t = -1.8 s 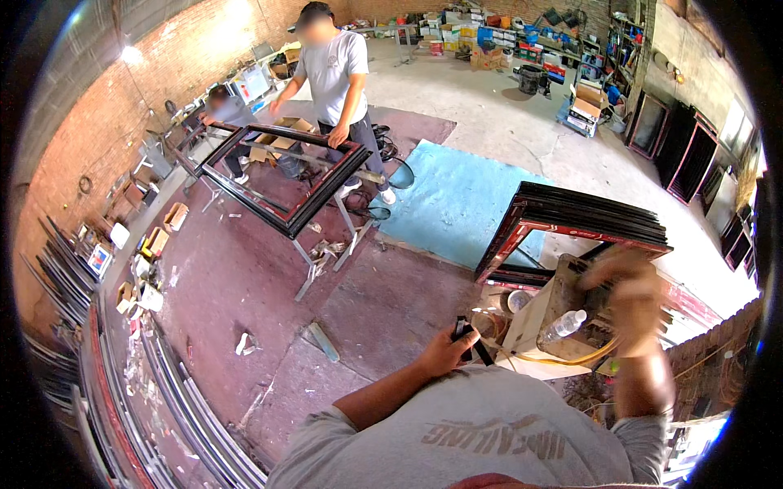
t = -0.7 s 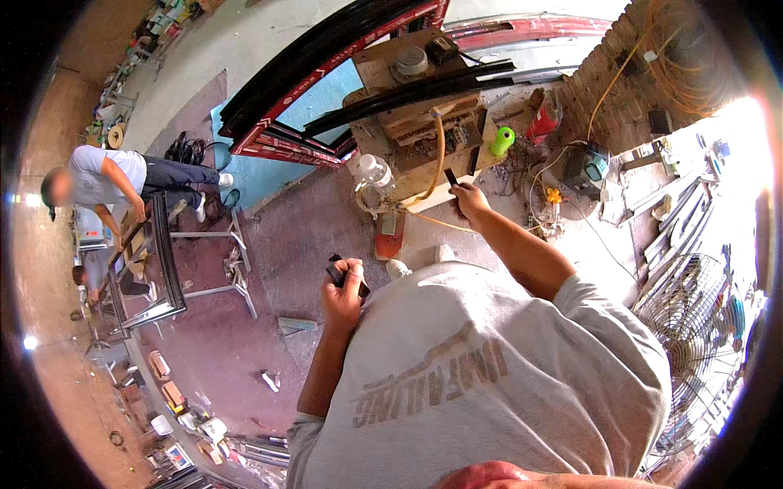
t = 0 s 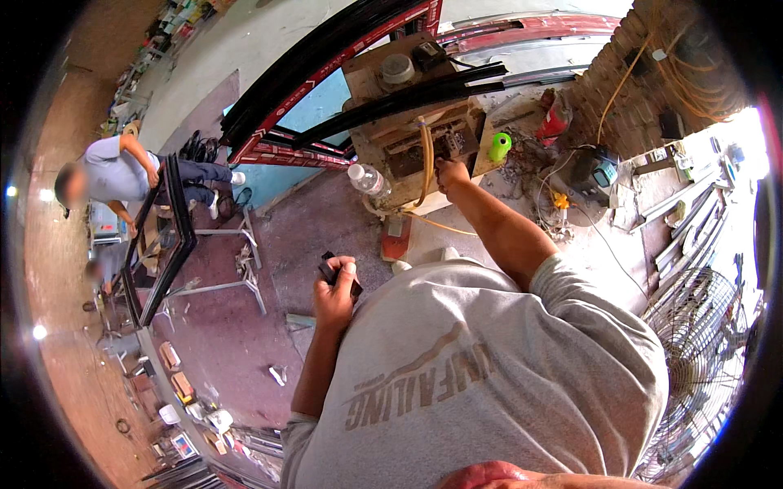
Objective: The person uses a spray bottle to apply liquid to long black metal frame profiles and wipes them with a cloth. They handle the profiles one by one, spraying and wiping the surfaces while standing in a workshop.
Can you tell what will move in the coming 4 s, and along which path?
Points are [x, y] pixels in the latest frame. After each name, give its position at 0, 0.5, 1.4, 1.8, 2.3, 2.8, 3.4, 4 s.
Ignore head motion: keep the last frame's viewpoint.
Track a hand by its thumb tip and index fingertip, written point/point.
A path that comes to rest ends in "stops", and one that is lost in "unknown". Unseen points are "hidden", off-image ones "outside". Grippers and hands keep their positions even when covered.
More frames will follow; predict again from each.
bunch of short black profile pieces: [339, 275] [345, 271] [345, 230] [346, 227] [341, 234] [346, 251] [343, 266] [346, 266]
left hand: [351, 265]/[352, 263] [356, 260]/[358, 260] [357, 219]/[361, 223] [358, 218]/[362, 219] [352, 224]/[356, 227] [355, 242]/[359, 244] [352, 257]/[356, 256] [356, 259]/[359, 258]
right hand: [436, 160]/[436, 169] [441, 163]/[439, 177] [448, 165]/[446, 174] [453, 162]/[453, 171] [457, 162]/[457, 170] [458, 160]/[457, 171] [455, 156]/[453, 170] [456, 154]/[454, 165]

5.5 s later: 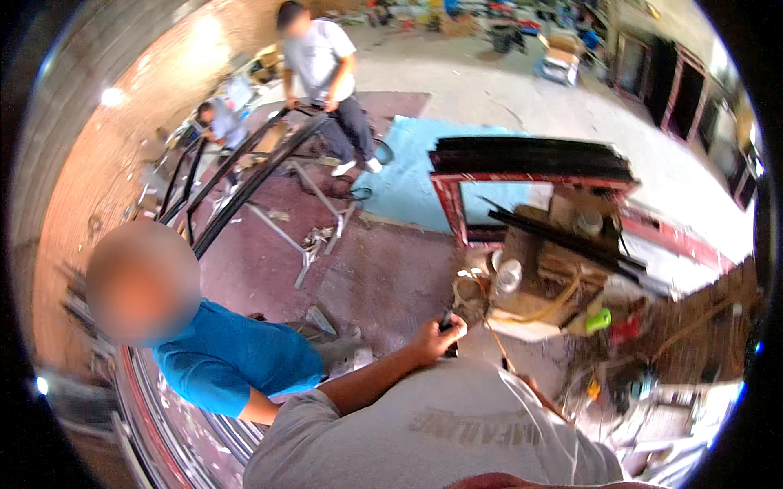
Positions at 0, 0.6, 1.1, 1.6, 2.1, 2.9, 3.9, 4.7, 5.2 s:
bunch of short black profile pieces: [448, 331] [439, 330] [437, 331] [448, 322] [461, 310] [466, 311] [452, 324] [458, 331] [457, 333]
left hand: [460, 327]/[459, 332] [452, 331]/[452, 330] [451, 332]/[452, 332] [462, 325]/[462, 328] [475, 312]/[474, 315] [482, 312]/[480, 316] [467, 324]/[465, 327] [475, 330]/[472, 333] [473, 330]/[469, 335]
right hand: [515, 371]/[516, 375] [546, 314]/[540, 317] [550, 314]/[544, 318] [550, 304]/[544, 304] [553, 304]/[545, 305] [553, 305]/[556, 305] [561, 298]/[555, 309] stops

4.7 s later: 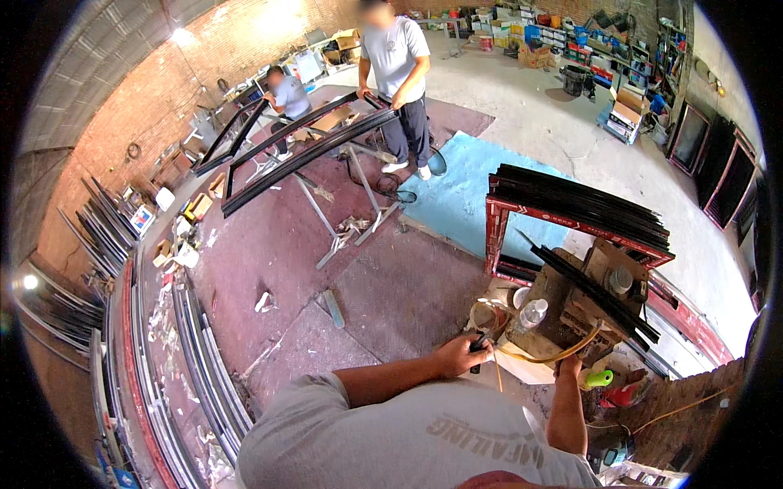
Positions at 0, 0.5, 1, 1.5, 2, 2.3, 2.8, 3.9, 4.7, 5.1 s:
short black profile piece: hidden hidden [532, 385] [489, 369] [488, 362] [494, 356] [499, 359] [558, 353] hidden hidden
bunch of short black profile pieces: [476, 351] [474, 353] [474, 352] [483, 343] [480, 341] [476, 343] [478, 365] [472, 356] [481, 360] [491, 343]
left hand: [492, 354]/[488, 357] [490, 354]/[484, 357] [486, 355]/[482, 359] [497, 348]/[500, 349] [490, 345]/[493, 340] [488, 339]/[493, 330] [491, 365]/[501, 356] [481, 360]/[481, 362] [491, 355]/[492, 356] [506, 341]/[507, 344]
right hand: [571, 347]/[564, 355] [572, 347]/[565, 352] [520, 398]/[522, 401] [493, 360]/[492, 341] [494, 354]/[492, 344] [489, 358]/[484, 354] [486, 362]/[490, 350] [555, 356]/[548, 355] [563, 347]/[552, 357] [565, 353]/[559, 359]

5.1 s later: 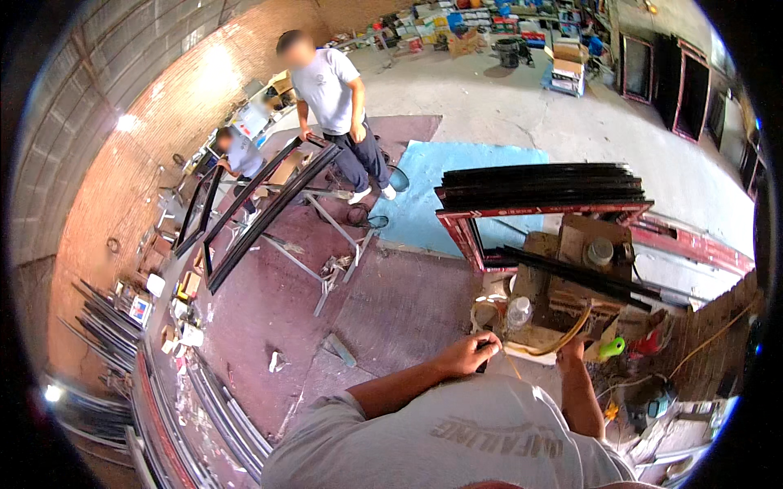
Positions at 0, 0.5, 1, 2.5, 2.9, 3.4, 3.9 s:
bunch of short black profile pieces: [482, 353] [494, 337] [489, 330] [464, 375] stops
left hand: [496, 347]/[498, 349] [509, 331]/[509, 333] [503, 326]/[504, 327] [478, 368]/[480, 369] [474, 372]/[476, 372] stops
right hand: [570, 330]/[565, 339] [576, 330]/[568, 335] [577, 330]/[569, 334] [569, 327]/[565, 333] [570, 326]/[565, 334] [570, 330]/[564, 337] [526, 413]/[526, 412]

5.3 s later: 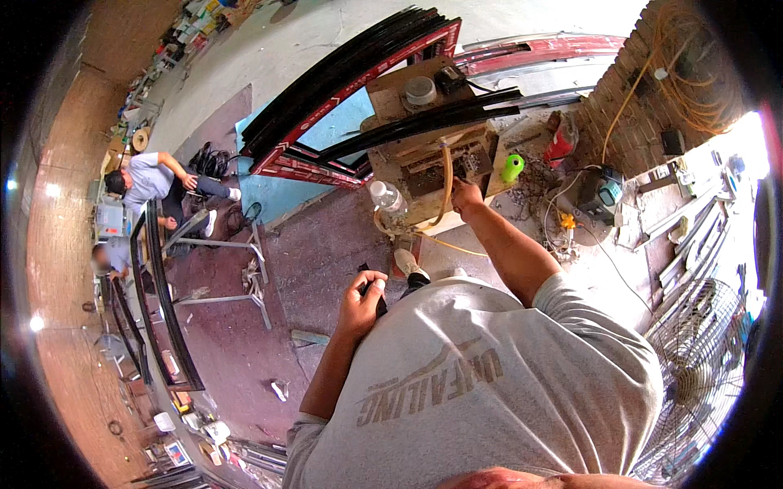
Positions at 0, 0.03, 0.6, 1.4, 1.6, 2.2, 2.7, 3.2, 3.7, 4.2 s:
bunch of short black profile pieces: [372, 289] [371, 290] [377, 269] [381, 252] [380, 254] [377, 269] [384, 278] [384, 290] stops
left hand: [381, 282]/[385, 281] [381, 281]/[385, 280] [383, 256]/[388, 255] [388, 239]/[392, 240] [386, 239]/[391, 240] [383, 253]/[387, 253] [391, 265]/[393, 264] [392, 275]/[394, 273] stops
right hand: [453, 178]/[448, 187] [453, 177]/[448, 185] [460, 178]/[461, 189] [464, 182]/[463, 186] stops

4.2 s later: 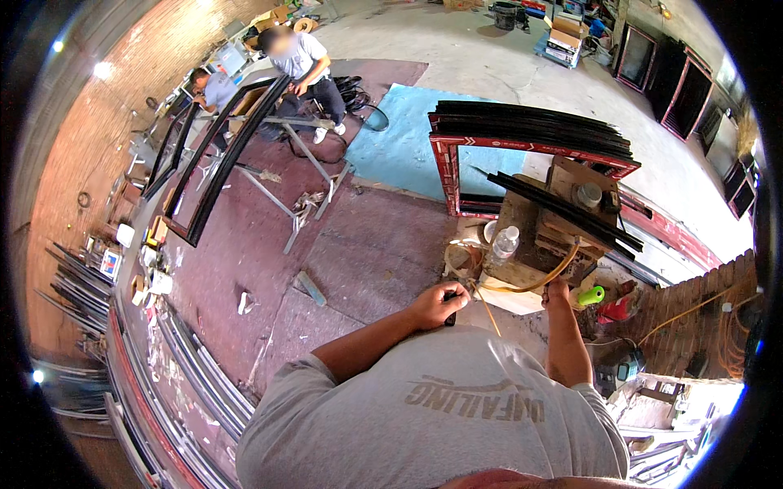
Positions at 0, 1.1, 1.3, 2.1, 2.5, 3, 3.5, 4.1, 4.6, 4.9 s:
short black profile piece: hidden [495, 280] [494, 278] [492, 294] [498, 322] [554, 291] [544, 280] [540, 282] hidden hidden
bunch of short black profile pieces: [450, 306] [470, 280] [473, 283] [476, 307] [468, 295] [466, 294] [465, 295] [463, 289] [470, 279] [474, 278]
left hand: [465, 300]/[467, 301] [483, 287]/[484, 289] [485, 283]/[484, 287] [488, 309]/[486, 307] [480, 302]/[476, 301] [476, 299]/[474, 302] [476, 300]/[472, 302] [475, 295]/[472, 296] [482, 284]/[480, 285] [487, 279]/[484, 280]
right hand: [553, 274]/[550, 284] [499, 301]/[502, 281] [496, 298]/[500, 280] [518, 289]/[517, 284] [506, 331]/[501, 321] [548, 294]/[540, 295] [542, 282]/[534, 287] [545, 276]/[534, 287] [548, 274]/[542, 281] [548, 275]/[542, 279]

